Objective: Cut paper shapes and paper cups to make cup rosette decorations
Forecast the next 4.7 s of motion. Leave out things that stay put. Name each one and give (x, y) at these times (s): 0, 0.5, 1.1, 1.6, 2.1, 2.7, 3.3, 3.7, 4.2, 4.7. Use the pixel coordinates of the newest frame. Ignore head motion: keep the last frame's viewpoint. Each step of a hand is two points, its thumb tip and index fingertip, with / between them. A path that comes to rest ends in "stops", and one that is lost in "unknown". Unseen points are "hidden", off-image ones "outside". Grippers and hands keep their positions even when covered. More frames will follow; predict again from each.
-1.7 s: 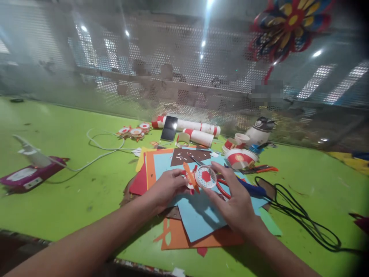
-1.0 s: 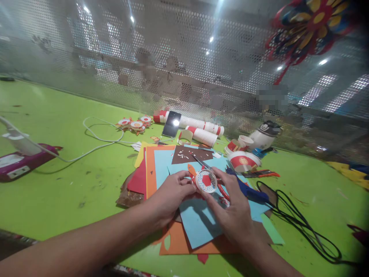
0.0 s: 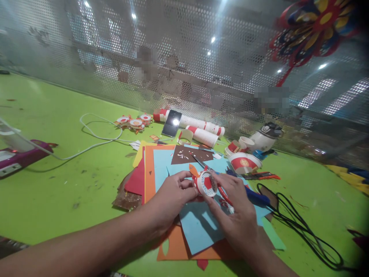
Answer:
dotted paper cup bottom with red hexagon: (207, 184) (207, 184) (208, 187) (208, 187) (207, 189) (206, 189) (206, 192) (204, 191) (206, 189) (206, 180)
paper cup turtle body with orange head and tail: (198, 182) (199, 183) (200, 184) (200, 185) (200, 187) (200, 187) (201, 192) (202, 195) (204, 195) (205, 183)
left hand: (210, 190)/(204, 179) (210, 189)/(204, 180) (208, 192)/(209, 179) (207, 192)/(209, 185) (204, 194)/(204, 191) (205, 196)/(210, 191) (208, 197)/(207, 197) (204, 193)/(209, 197) (209, 196)/(212, 194) (210, 184)/(207, 183)
right hand: (209, 194)/(210, 176) (211, 197)/(210, 174) (214, 199)/(212, 174) (213, 199)/(211, 176) (209, 197)/(208, 178) (205, 198)/(206, 179) (202, 200)/(203, 182) (211, 191)/(205, 179) (209, 196)/(206, 179) (203, 200)/(204, 226)

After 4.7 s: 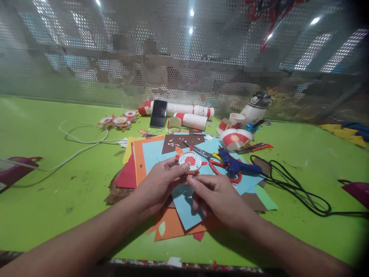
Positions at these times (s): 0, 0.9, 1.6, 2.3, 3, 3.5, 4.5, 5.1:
dotted paper cup bottom with red hexagon: (190, 161) (192, 164) (195, 170) (194, 171) (193, 172) (195, 176) (196, 173) (191, 177)
paper cup turtle body with orange head and tail: (189, 165) (190, 166) (194, 173) (194, 174) (192, 175) (195, 177) (196, 175) (190, 177)
left hand: (193, 164)/(193, 164) (194, 168)/(193, 166) (197, 175)/(197, 168) (193, 170)/(198, 168) (193, 168)/(197, 169) (196, 171)/(199, 172) (195, 168)/(198, 168) (189, 163)/(193, 173)
right hand: (188, 181)/(193, 204) (189, 177)/(192, 205) (205, 162)/(206, 173) (202, 169)/(202, 174) (199, 173)/(198, 174) (202, 165)/(201, 172) (211, 155)/(202, 169) (196, 176)/(197, 180)

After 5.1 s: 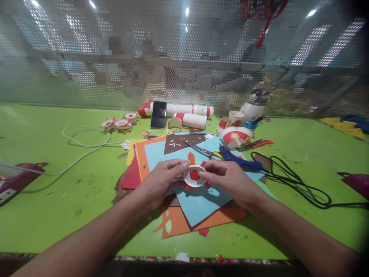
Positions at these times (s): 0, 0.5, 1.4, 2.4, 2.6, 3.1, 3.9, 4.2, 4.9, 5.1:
dotted paper cup bottom with red hexagon: (195, 175) (194, 177) (199, 167) (204, 178) (205, 181) (210, 190) (213, 196) (212, 197) (205, 178) (199, 165)
paper cup turtle body with orange head and tail: (194, 175) (193, 177) (199, 172) (201, 176) (200, 177) (202, 185) (204, 191) (203, 192) (197, 175) (195, 171)
left hand: (192, 163)/(196, 171) (191, 166)/(194, 169) (197, 170)/(201, 165) (197, 180)/(203, 161) (199, 190)/(204, 164) (201, 203)/(204, 170) (204, 214)/(206, 177) (202, 215)/(207, 176) (197, 189)/(200, 163) (190, 168)/(196, 158)
right hand: (199, 174)/(200, 178) (198, 175)/(200, 178) (206, 174)/(203, 168) (212, 171)/(211, 169) (217, 176)/(218, 175) (222, 181)/(217, 182) (226, 185)/(221, 190) (226, 186)/(221, 189) (222, 182)/(219, 169) (217, 182)/(210, 165)

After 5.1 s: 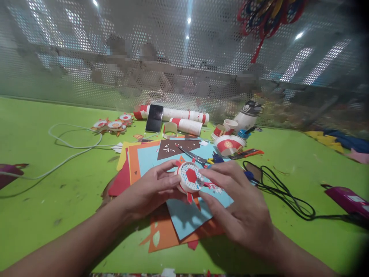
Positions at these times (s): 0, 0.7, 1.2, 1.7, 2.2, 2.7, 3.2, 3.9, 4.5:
dotted paper cup bottom with red hexagon: (191, 176) (187, 175) (187, 177) (189, 181) (188, 184) (188, 181) (185, 179) (182, 179) (182, 178)
paper cup turtle body with orange head and tail: (187, 182) (186, 182) (186, 185) (187, 187) (186, 191) (186, 189) (184, 186) (181, 184) (180, 184)
left hand: (182, 179)/(189, 168) (179, 173)/(189, 172) (180, 171)/(192, 174) (184, 173)/(194, 177) (184, 176)/(194, 180) (182, 174)/(194, 182) (179, 173)/(195, 181) (183, 172)/(191, 178) (181, 173)/(188, 177)
right hand: (208, 195)/(202, 176) (201, 194)/(188, 178) (201, 196)/(184, 184) (197, 189)/(191, 192) (194, 191)/(189, 195) (204, 179)/(201, 181) (197, 185)/(192, 177) (188, 190)/(198, 190) (190, 190)/(195, 187)

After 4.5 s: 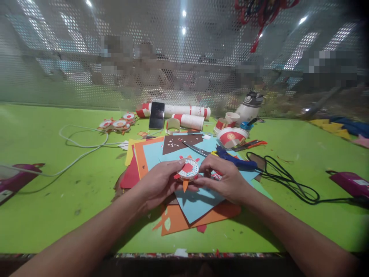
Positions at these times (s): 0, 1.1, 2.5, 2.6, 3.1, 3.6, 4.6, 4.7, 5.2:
dotted paper cup bottom with red hexagon: (188, 168) (191, 164) (191, 169) (192, 170) (199, 166) (201, 170) (195, 172) (195, 174) (194, 175)
paper cup turtle body with orange head and tail: (187, 173) (190, 165) (191, 173) (191, 174) (199, 172) (201, 174) (195, 175) stops
left hand: (187, 163)/(194, 167) (190, 159)/(196, 158) (192, 162)/(198, 159) (193, 163)/(200, 160) (202, 176)/(201, 160) (206, 184)/(202, 162) (194, 163)/(202, 168) (193, 162)/(201, 169) (192, 164)/(197, 171)
right hand: (196, 178)/(201, 176) (187, 182)/(194, 200) (202, 163)/(198, 167) (201, 163)/(196, 172) (207, 162)/(207, 170) (209, 165)/(207, 173) (201, 169)/(202, 173) (200, 171)/(201, 174) (198, 172)/(200, 174)

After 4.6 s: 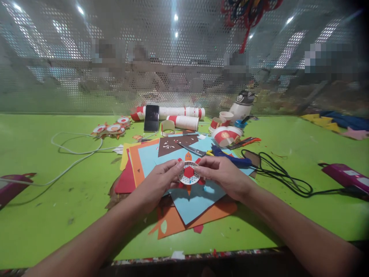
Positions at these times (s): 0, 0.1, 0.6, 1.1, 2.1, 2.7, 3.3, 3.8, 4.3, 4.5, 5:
dotted paper cup bottom with red hexagon: (189, 172) (188, 175) (187, 175) (191, 169) (196, 174) (193, 168) (193, 165) (193, 166) (189, 165) (189, 168) (183, 163)
paper cup turtle body with orange head and tail: (189, 175) (188, 177) (187, 176) (191, 168) (196, 175) (193, 174) (194, 172) (193, 173) (189, 173) (190, 176) (184, 169)
left hand: (187, 163)/(195, 168) (186, 163)/(195, 169) (185, 165)/(191, 171) (189, 171)/(192, 164) (192, 179)/(197, 173) (189, 172)/(192, 171) (194, 174)/(198, 164) (189, 169)/(197, 163) (187, 169)/(195, 166) (189, 173)/(197, 167) (186, 172)/(189, 161)
right hand: (194, 169)/(195, 173) (193, 171)/(195, 174) (192, 172)/(194, 174) (197, 169)/(198, 168) (205, 160)/(207, 171) (199, 161)/(197, 167) (199, 157)/(196, 167) (200, 159)/(196, 169) (196, 174)/(196, 176) (196, 178)/(197, 180) (198, 180)/(192, 172)

